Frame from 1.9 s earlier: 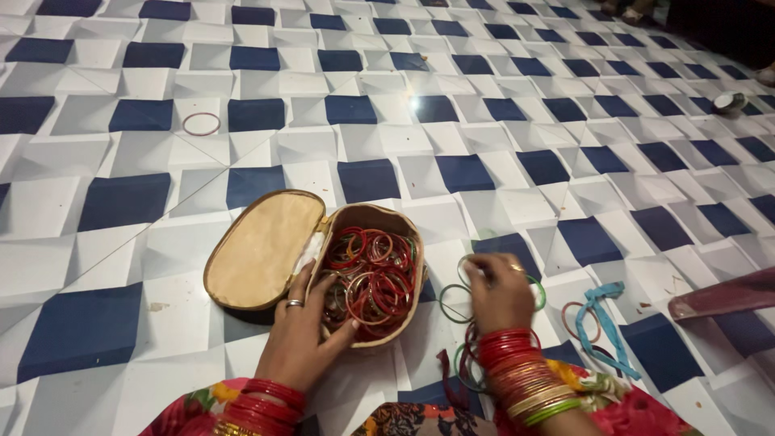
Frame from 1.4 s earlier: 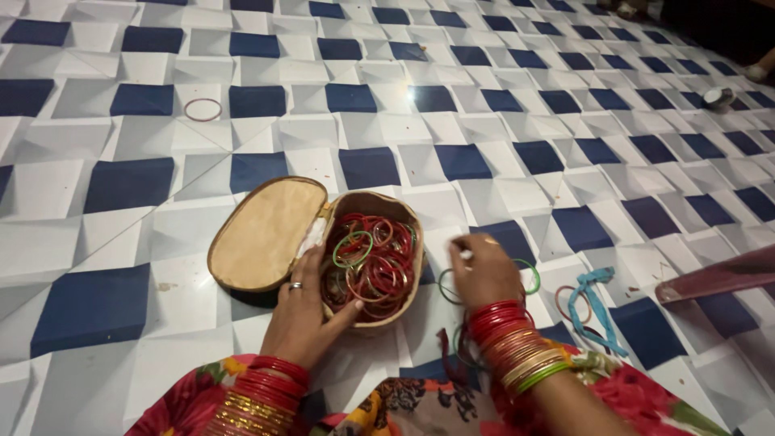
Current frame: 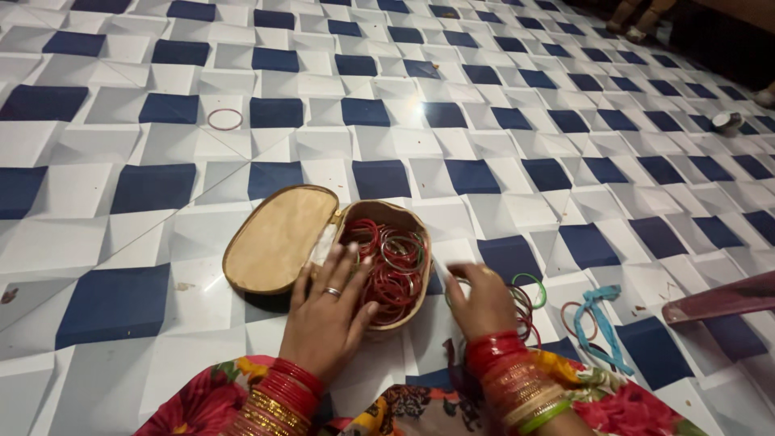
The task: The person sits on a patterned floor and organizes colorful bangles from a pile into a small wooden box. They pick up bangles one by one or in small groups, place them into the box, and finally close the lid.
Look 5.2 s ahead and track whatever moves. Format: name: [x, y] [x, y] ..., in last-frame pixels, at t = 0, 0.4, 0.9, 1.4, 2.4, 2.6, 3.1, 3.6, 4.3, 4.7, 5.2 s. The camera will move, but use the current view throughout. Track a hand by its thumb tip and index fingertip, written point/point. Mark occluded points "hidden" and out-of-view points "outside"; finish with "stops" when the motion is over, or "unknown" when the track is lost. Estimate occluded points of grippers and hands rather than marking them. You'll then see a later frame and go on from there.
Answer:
dark green bangle: [461, 294] [466, 282] [390, 251] hidden hidden hidden hidden hidden hidden hidden hidden
bright green bangle: [528, 291] [528, 291] [528, 291] [528, 291] [528, 291] [528, 291] [528, 291] [528, 291] [528, 291] [528, 291] [467, 280]
dark red bangle: hidden hidden hidden [472, 286] [449, 258] [461, 241] [397, 247] [397, 247] hidden hidden hidden
pale metallic bangle: hidden hidden hidden hidden hidden [453, 269] [458, 265] [462, 260] [399, 276] hidden hidden
right hand: [442, 279]/[446, 267] [457, 289]/[466, 291] [431, 277]/[437, 270] [493, 280]/[498, 275] [448, 278]/[454, 271] [454, 255]/[463, 256] [406, 261]/[414, 258] [456, 271]/[463, 272] [434, 262]/[440, 263] [443, 261]/[445, 255] [462, 295]/[469, 290]

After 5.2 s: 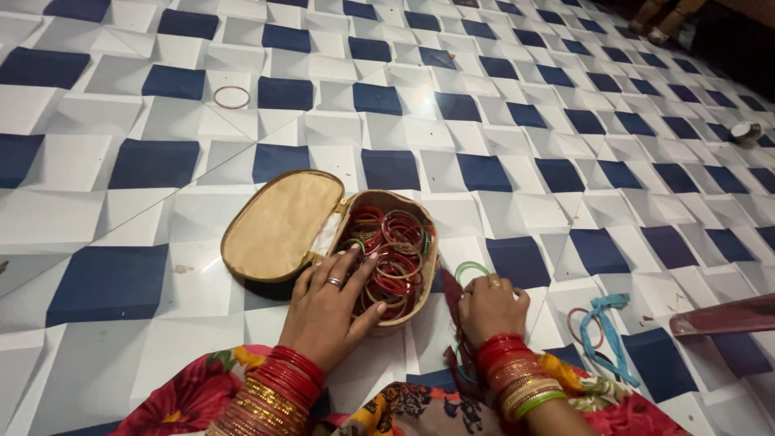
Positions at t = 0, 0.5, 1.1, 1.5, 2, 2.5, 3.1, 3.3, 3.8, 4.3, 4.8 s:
bright green bangle: [472, 280] [401, 234] [386, 244] stops
left hand: [381, 305]/[371, 254] [382, 305]/[354, 241] [381, 305]/[371, 247] [376, 307]/[370, 251] [377, 312]/[362, 242] [377, 307]/[365, 247] [380, 309]/[359, 233] [378, 310]/[361, 236] [375, 309]/[360, 248] [378, 308]/[364, 240] [375, 308]/[366, 244]
right hand: [466, 295]/[473, 290] [407, 261]/[416, 258] [383, 260]/[384, 251] [465, 318]/[477, 312] [432, 239]/[431, 225] [462, 299]/[468, 293] [386, 254]/[393, 250] [396, 261]/[403, 257] [470, 307]/[476, 307] [391, 266]/[398, 257] [467, 318]/[475, 320]

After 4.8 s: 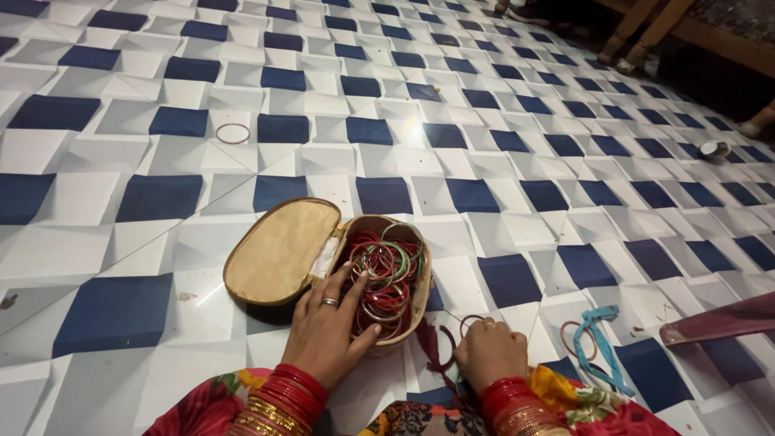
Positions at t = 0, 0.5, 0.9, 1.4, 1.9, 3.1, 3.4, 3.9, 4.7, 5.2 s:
maroon cloth strip: [434, 351] [434, 351] [434, 351] [434, 351] hidden [455, 330] [392, 276] [424, 312] [405, 281] [381, 282]
teal green bangle: hidden hidden [474, 381] [460, 334] [383, 262] stops
left hand: [375, 330]/[364, 268] [376, 331]/[358, 259] [368, 334]/[360, 267] [358, 344]/[360, 275] [361, 340]/[364, 264] [360, 336]/[366, 273] [359, 339]/[356, 264] [358, 334]/[354, 259] stops
right hand: [465, 338]/[474, 339] [373, 283]/[383, 277] [479, 358]/[485, 345] [476, 320]/[482, 317] [388, 294]/[391, 285] [455, 311]/[466, 314] [401, 276]/[404, 267] [464, 312]/[471, 304] [421, 267]/[427, 261] [465, 358]/[473, 339]

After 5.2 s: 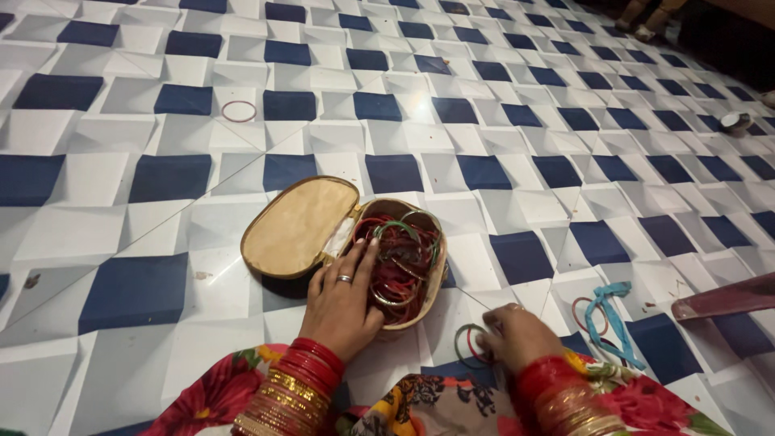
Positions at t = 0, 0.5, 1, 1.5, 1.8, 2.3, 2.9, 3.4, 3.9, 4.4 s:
tan oval bangle box with hinged lid: [392, 264] [392, 264] [392, 264] [392, 264] [392, 264] [332, 245] [337, 242] [342, 255] [452, 277] [452, 277]
dark green glass bangle: [473, 345] [471, 236] [411, 255] [411, 255] hidden hidden hidden hidden hidden hidden
broken red bangle: [484, 346] [457, 241] [407, 183] [407, 183] [407, 183] [407, 183] [426, 248] hidden hidden hidden
thin purplish bangle: hidden [457, 301] [457, 301] [454, 309] [415, 255] [357, 251] [357, 251] hidden hidden hidden
reddish pink bangle: [590, 316] [590, 316] [590, 316] [590, 316] [590, 316] [590, 316] [590, 316] [590, 316] [572, 315] [510, 278]
left hand: [374, 308]/[371, 242] [371, 312]/[377, 253] [371, 315]/[384, 256] [371, 312]/[381, 258] [370, 309]/[369, 246] [309, 282]/[294, 228] [313, 280]/[302, 235] [334, 309]/[337, 230] [418, 331]/[442, 258] [439, 324]/[462, 261]
right hand: [478, 333]/[485, 315] [484, 244]/[491, 245] [461, 284]/[464, 278] [464, 299]/[473, 304] [439, 247]/[447, 249] [413, 212]/[415, 190] [424, 269]/[437, 270] [366, 258]/[375, 252] [551, 317]/[559, 315] [490, 288]/[500, 287]

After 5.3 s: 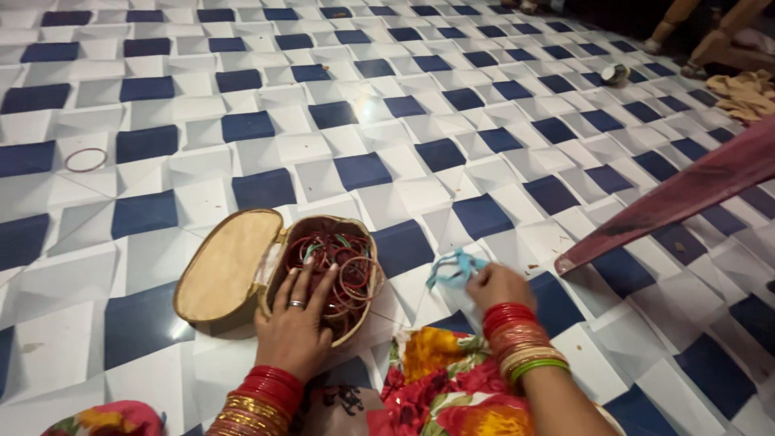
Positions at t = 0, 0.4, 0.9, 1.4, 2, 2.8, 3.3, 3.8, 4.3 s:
tan oval bangle box with hinged lid: [325, 282] [325, 282] [325, 282] [324, 293] [313, 294] [305, 297] [303, 300] [305, 293] [295, 283]
light blue cloth strip: [457, 270] [449, 259] [449, 261] [356, 253] [363, 296] [334, 299] [319, 302] [324, 293] [313, 271]
dark maroon bangle: [480, 281] [353, 276] [351, 291] hidden hidden hidden hidden hidden hidden
left hand: [324, 332]/[334, 264] [328, 330]/[320, 269] [326, 334]/[331, 267] [302, 347]/[306, 274] [355, 309]/[348, 269] [330, 301]/[324, 260] [305, 298]/[319, 261] [325, 309]/[292, 264] [324, 299]/[292, 256]
right hand: [470, 282]/[478, 282] [344, 286]/[346, 277] [424, 296]/[442, 250] [359, 255]/[361, 242] [366, 324]/[364, 278] [346, 278]/[346, 257] [328, 297]/[326, 260] [343, 311]/[338, 282] [328, 262]/[325, 246]

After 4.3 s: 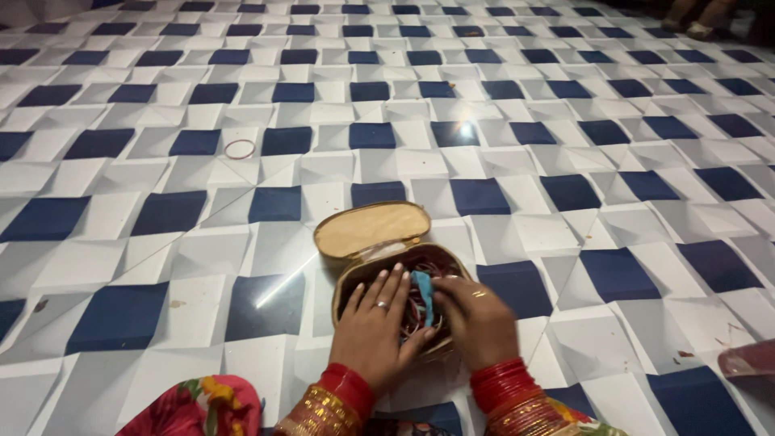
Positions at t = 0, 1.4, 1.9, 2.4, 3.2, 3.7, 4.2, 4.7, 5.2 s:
green cosmetic tube: hidden [162, 330] [387, 282] [366, 268] stops
thin maroon bangle: hidden outside outside outside [316, 265] hidden hidden hidden hidden
thin olive green bangle: hidden outside outside outside outside outside outside [135, 339] [412, 294]
left hand: [428, 329]/[402, 275] [82, 387]/[89, 358] [304, 354]/[305, 323] outside/[4, 417] [171, 351]/[179, 318] [254, 368]/[257, 326] outside [40, 424]/[43, 376] [334, 317]/[324, 281]
right hand: [441, 293]/[440, 274] [192, 347]/[198, 330] [389, 294]/[409, 272] [44, 416]/[9, 396] [322, 287]/[336, 280] [362, 287]/[377, 275] outside [171, 354]/[176, 345] [414, 310]/[422, 303]

